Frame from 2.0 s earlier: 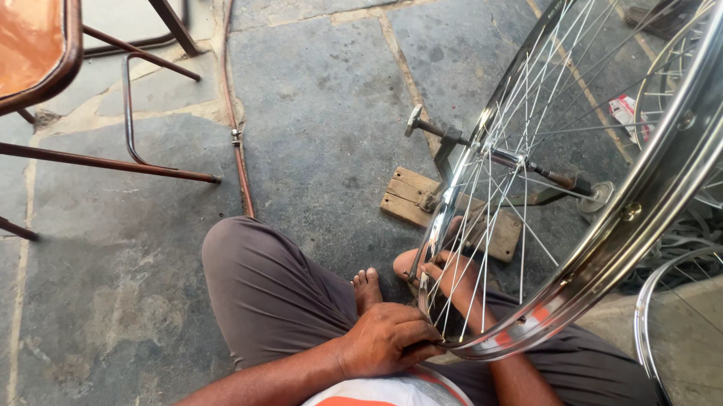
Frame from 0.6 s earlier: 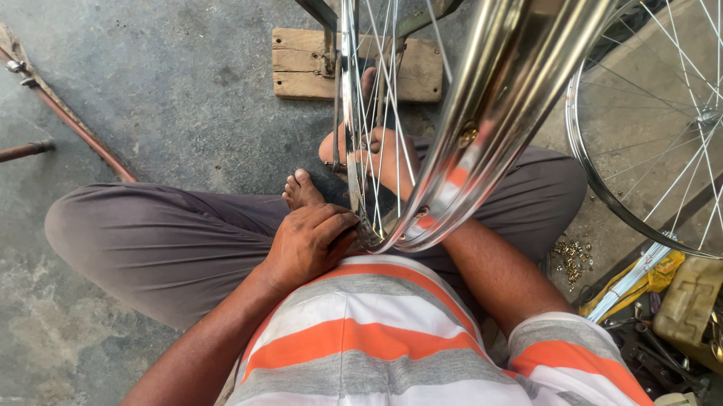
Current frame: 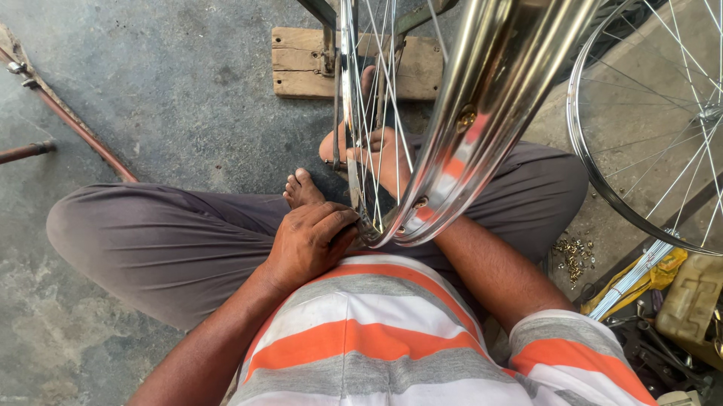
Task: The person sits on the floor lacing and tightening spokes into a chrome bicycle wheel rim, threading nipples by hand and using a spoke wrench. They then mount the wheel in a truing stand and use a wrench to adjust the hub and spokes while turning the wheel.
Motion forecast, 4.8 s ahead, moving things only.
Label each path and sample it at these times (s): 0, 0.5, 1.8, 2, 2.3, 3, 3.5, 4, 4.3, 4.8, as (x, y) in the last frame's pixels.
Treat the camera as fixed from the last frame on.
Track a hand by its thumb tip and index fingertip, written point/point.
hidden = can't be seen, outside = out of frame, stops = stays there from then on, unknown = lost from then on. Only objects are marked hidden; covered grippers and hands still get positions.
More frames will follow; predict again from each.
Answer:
small round metal spoke wrench: (357, 142) (353, 146) (371, 126) stops
left hand: (356, 232)/(353, 217) (356, 231)/(353, 217) (354, 229)/(350, 209) (357, 231)/(352, 213) (358, 232)/(354, 214) (362, 233)/(355, 214) (363, 232)/(355, 215) (359, 233)/(355, 216) (365, 242)/(360, 226) (368, 244)/(362, 229)
right hand: (352, 151)/(366, 140) (357, 147)/(353, 137) (376, 123)/(375, 112) (375, 119)/(372, 114) (376, 126)/(371, 119) (375, 119)/(370, 116) (376, 118)/(378, 105) (373, 123)/(376, 109) stops

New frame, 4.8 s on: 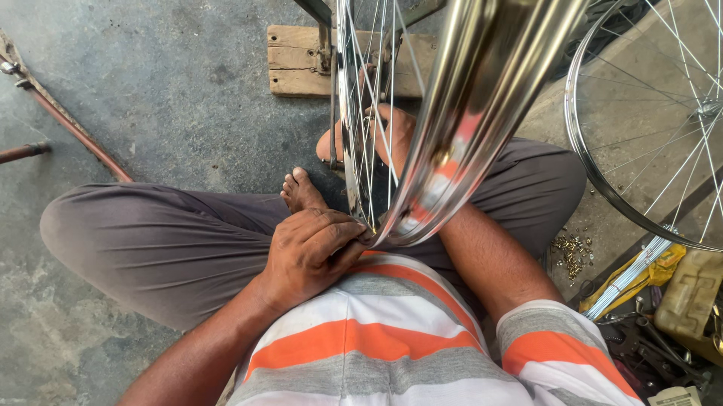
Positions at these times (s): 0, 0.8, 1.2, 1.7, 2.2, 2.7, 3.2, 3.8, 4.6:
chrome spoked bicycle wheel: (433, 113) (446, 104) (440, 110) (439, 110) (427, 110) stops
small round metal spoke wrench: (368, 117) (361, 156) (355, 146) (352, 144) (352, 144) (354, 119) (355, 148) (354, 149) (357, 141)
left hand: (365, 243)/(359, 227) (354, 227)/(352, 213) (358, 237)/(354, 221) (357, 242)/(355, 222) (358, 237)/(354, 224) (354, 228)/(353, 215) (351, 226)/(352, 212) (352, 226)/(352, 211) (349, 219)/(349, 204)
right hand: (369, 119)/(372, 111) (363, 151)/(364, 142) (357, 148)/(355, 138) (347, 153)/(357, 135) (354, 153)/(354, 137) (360, 124)/(359, 109) (357, 150)/(347, 144) (355, 153)/(355, 141) (359, 133)/(361, 128)

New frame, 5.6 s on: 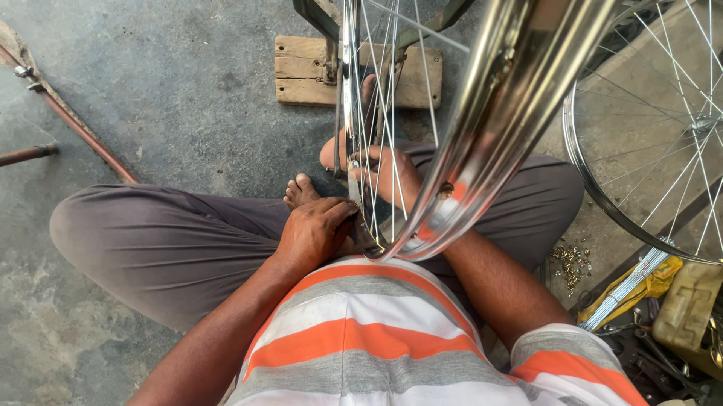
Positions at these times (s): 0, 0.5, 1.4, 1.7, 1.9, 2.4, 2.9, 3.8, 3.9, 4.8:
chrome spoked bicycle wheel: (444, 118) (433, 119) (438, 116) (432, 118) (430, 117) (425, 120) (431, 117) stops
small round metal spoke wrench: (359, 161) (354, 169) (358, 160) (359, 167) (356, 160) (354, 166) (355, 166) (391, 140) (390, 140) (382, 147)
left hand: (350, 221)/(353, 208) (351, 224)/(353, 210) (351, 220)/(353, 205) (351, 219)/(353, 203) (351, 216)/(352, 203) (349, 216)/(351, 204) (351, 217)/(351, 195) (359, 240)/(357, 222) (364, 247)/(360, 232) (353, 237)/(350, 213)
right hand: (352, 172)/(357, 159) (357, 172)/(348, 167) (349, 174)/(361, 156) (346, 178)/(360, 163) (355, 172)/(357, 158) (357, 171)/(347, 163) (362, 163)/(357, 152) (398, 136)/(397, 124) (399, 136)/(397, 126) (385, 143)/(385, 137)

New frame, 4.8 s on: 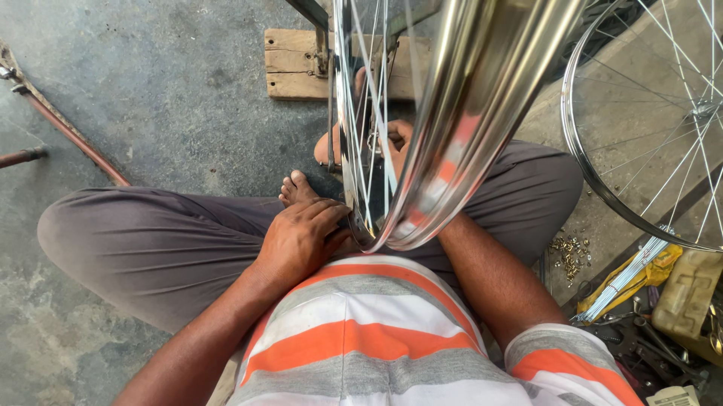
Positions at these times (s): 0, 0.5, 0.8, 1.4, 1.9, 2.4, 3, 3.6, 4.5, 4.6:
small round metal spoke wrench: (377, 141) (377, 144) (372, 145) (351, 153) (351, 158) (349, 157) (349, 151) (349, 141) (356, 145) (354, 145)
right hand: (380, 138)/(380, 131) (381, 149)/(382, 136) (377, 144)/(378, 131) (354, 163)/(351, 151) (356, 169)/(359, 158) (358, 164)/(346, 156) (351, 154)/(343, 144) (338, 155)/(343, 142) (354, 155)/(356, 146) (350, 160)/(359, 150)

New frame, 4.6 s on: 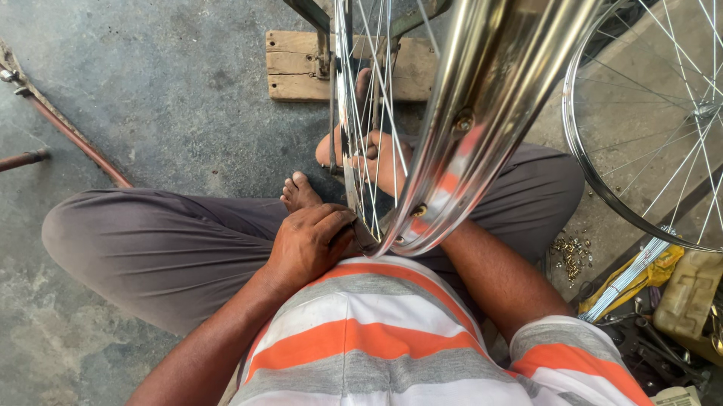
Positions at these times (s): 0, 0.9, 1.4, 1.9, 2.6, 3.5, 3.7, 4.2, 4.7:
right hand: (351, 162)/(360, 152) (361, 163)/(347, 162) (359, 153)/(354, 143) (357, 162)/(360, 148) (339, 157)/(351, 142) (369, 155)/(368, 147) (374, 142)/(377, 138) (365, 142)/(362, 136) (349, 148)/(350, 136)

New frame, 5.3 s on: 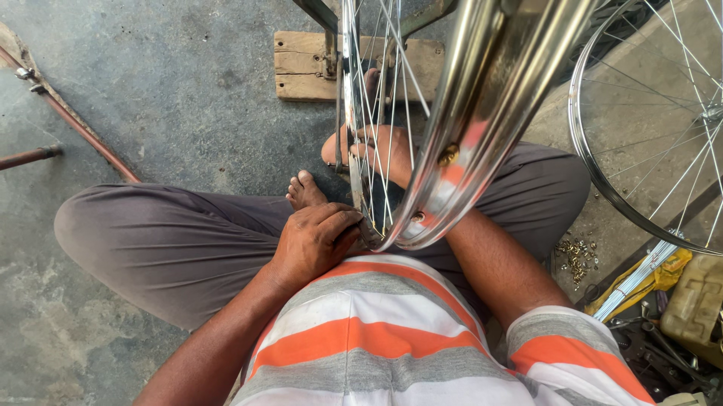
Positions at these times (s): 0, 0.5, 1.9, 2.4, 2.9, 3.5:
chrome spoked bicycle wheel: (437, 115) (435, 113) (395, 48) outside outside outside
left hand: (358, 232)/(356, 217) (358, 233)/(357, 218) (353, 217)/(354, 202) (356, 212)/(355, 202) (314, 53)/(317, 35) outside
right hand: (356, 148)/(359, 133) (359, 152)/(362, 139) (433, 36)/(428, 41) outside outside outside

